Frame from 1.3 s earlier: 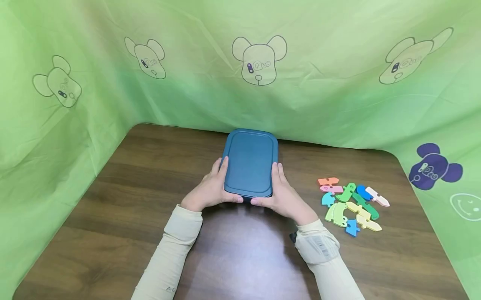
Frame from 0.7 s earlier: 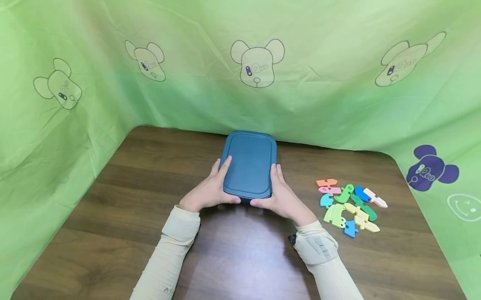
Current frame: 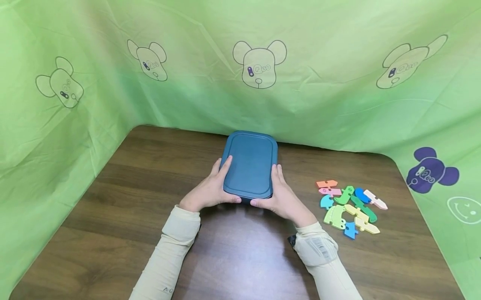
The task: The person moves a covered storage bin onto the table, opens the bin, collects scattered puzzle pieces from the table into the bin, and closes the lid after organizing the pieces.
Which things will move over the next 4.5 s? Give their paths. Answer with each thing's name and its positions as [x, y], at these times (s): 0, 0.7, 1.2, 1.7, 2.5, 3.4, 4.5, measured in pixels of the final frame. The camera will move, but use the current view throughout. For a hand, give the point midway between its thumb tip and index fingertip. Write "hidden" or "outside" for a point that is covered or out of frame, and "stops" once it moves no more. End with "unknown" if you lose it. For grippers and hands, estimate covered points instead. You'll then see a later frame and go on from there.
teal bin lid: [250, 164] [250, 163] [249, 158] [244, 154] [215, 151] [182, 159] [181, 167]
left hand: [249, 176] [248, 175] [244, 172] [239, 168] [209, 167] unknown
right hand: [276, 181] [276, 179] [273, 176] [269, 172] [239, 167] [207, 173] [202, 177]

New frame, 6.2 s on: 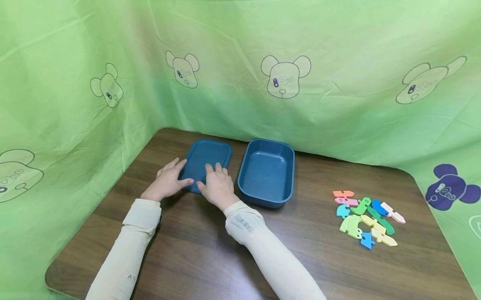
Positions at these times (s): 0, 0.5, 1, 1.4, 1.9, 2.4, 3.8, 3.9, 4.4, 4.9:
long pale pink puzzle piece: [393, 212] [393, 212] [393, 212] [393, 212] [393, 212] hidden [391, 209] [391, 209] [397, 209] [400, 203]
left hand: [202, 169] [213, 167] [237, 169] [260, 176] [266, 181] [267, 181] unknown
right hand: [215, 173] [221, 168] [252, 169] [283, 176] [326, 189] [384, 199] [413, 219] [412, 219] [420, 215] [422, 209]

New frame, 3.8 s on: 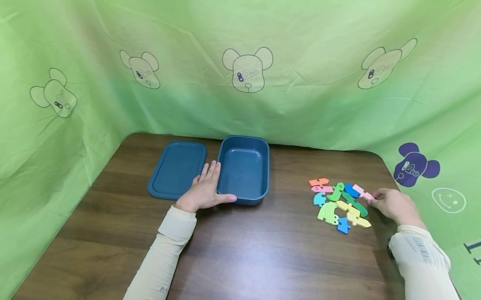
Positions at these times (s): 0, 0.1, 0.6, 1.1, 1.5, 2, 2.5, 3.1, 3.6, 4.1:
long pale pink puzzle piece: [363, 193] [363, 193] [369, 192] [371, 186] [361, 181] [344, 173] [332, 168] [324, 165] [320, 164] [313, 161]
right hand: [382, 200] [382, 200] [389, 196] [390, 190] [383, 185] [365, 176] [352, 171] [345, 168] [341, 166] [333, 164]

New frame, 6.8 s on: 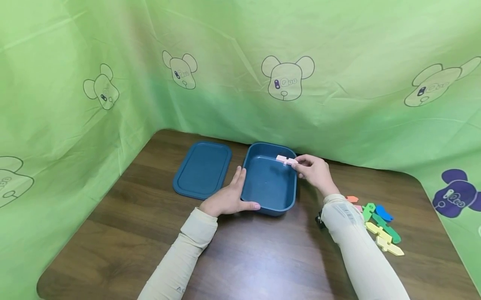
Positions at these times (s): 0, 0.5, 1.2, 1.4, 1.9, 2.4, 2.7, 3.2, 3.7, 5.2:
long pale pink puzzle piece: [286, 160] [284, 158] [276, 155] [276, 153] [277, 151] [276, 151] [277, 151] [277, 152] [273, 175] [273, 175]
right hand: [306, 164] [302, 160] [295, 156] [295, 153] [296, 151] [295, 150] [296, 150] [297, 150] [303, 150] [407, 221]

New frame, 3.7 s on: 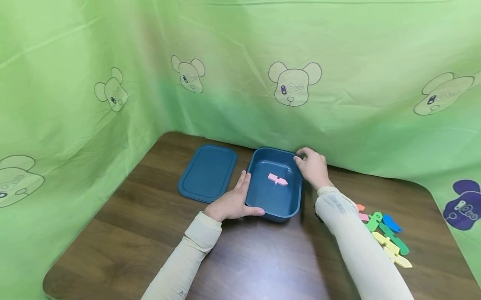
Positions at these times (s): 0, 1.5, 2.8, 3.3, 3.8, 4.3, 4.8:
rounded dark blue puzzle piece: [392, 223] [392, 222] [390, 215] [373, 191] [334, 169] [299, 156] [277, 151]
right hand: [309, 155] [415, 231] [412, 221] [394, 199] [355, 176] [319, 161] [295, 156]

